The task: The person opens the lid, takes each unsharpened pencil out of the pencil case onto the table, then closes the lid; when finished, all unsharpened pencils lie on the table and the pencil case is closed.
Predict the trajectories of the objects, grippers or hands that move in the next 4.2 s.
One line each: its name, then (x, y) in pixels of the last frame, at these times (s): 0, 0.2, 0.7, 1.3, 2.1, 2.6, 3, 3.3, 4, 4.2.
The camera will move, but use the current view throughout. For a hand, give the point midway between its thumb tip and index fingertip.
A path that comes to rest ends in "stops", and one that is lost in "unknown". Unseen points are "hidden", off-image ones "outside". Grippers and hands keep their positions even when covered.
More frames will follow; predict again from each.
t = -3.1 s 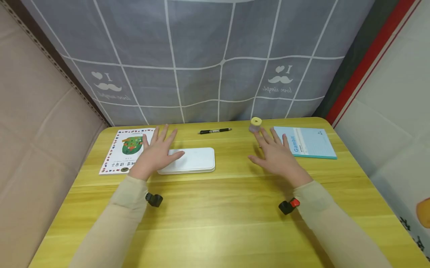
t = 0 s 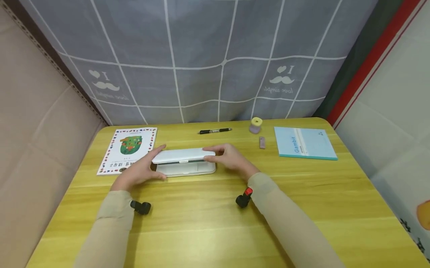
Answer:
teal pencil: hidden hidden (187, 160) (187, 160) (187, 160) (187, 160) (188, 160) (190, 159) (226, 147) (235, 149)
right hand: (202, 155) (203, 151) (208, 142) (212, 142) (210, 151) (204, 158) (204, 158) (205, 155) (244, 146) (254, 148)

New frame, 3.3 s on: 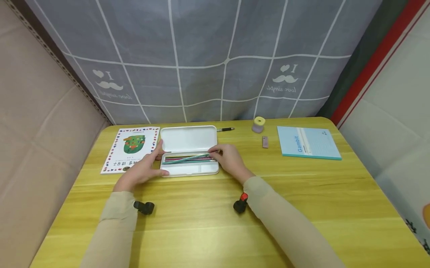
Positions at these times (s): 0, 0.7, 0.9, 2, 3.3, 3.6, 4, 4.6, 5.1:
teal pencil: (192, 158) (228, 147) (237, 149) (244, 151) stops
right hand: (208, 154) (247, 145) (257, 148) (260, 150) (218, 154) (206, 157) stops

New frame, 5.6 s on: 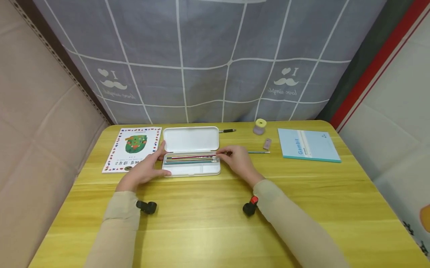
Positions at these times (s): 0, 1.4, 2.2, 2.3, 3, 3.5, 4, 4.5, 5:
red pencil: (196, 156) (248, 156) (251, 159) (251, 159) (251, 159) (253, 158) (248, 150) stops
right hand: (216, 155) (262, 155) (264, 158) (264, 158) (262, 157) (263, 157) (255, 147) (232, 147) (214, 156)

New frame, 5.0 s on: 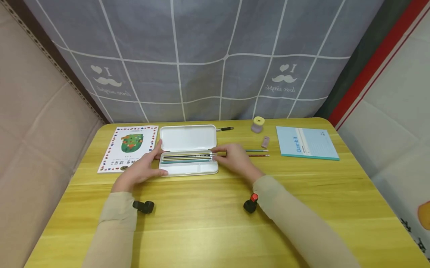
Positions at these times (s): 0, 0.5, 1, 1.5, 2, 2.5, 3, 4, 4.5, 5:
light blue pencil: (189, 161) (189, 161) (189, 161) (188, 160) (187, 158) (195, 153) (210, 152) (245, 157) stops
right hand: (211, 155) (208, 156) (207, 156) (206, 158) (207, 156) (216, 150) (232, 150) (267, 156) (267, 159) (266, 162)

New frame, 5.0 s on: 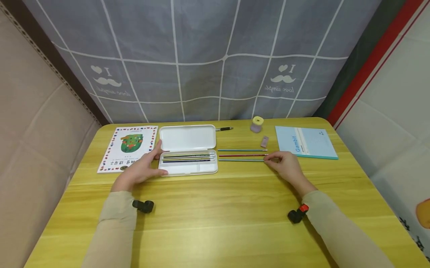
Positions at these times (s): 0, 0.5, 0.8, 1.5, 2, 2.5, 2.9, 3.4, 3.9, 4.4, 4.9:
right hand: (266, 161) (265, 162) (265, 161) (241, 150) (214, 157) (208, 155) (206, 156) stops

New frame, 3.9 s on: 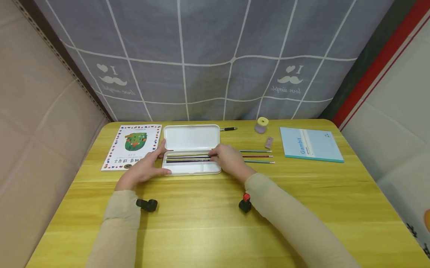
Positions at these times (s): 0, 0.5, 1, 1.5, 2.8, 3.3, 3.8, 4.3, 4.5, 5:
dark green pencil: (192, 156) (192, 155) (193, 156) (197, 153) (244, 160) (251, 164) (252, 165) (251, 167) (251, 167) (247, 167)
right hand: (208, 158) (208, 159) (208, 159) (215, 156) (262, 161) (267, 165) (268, 167) (267, 167) (267, 168) (266, 161)

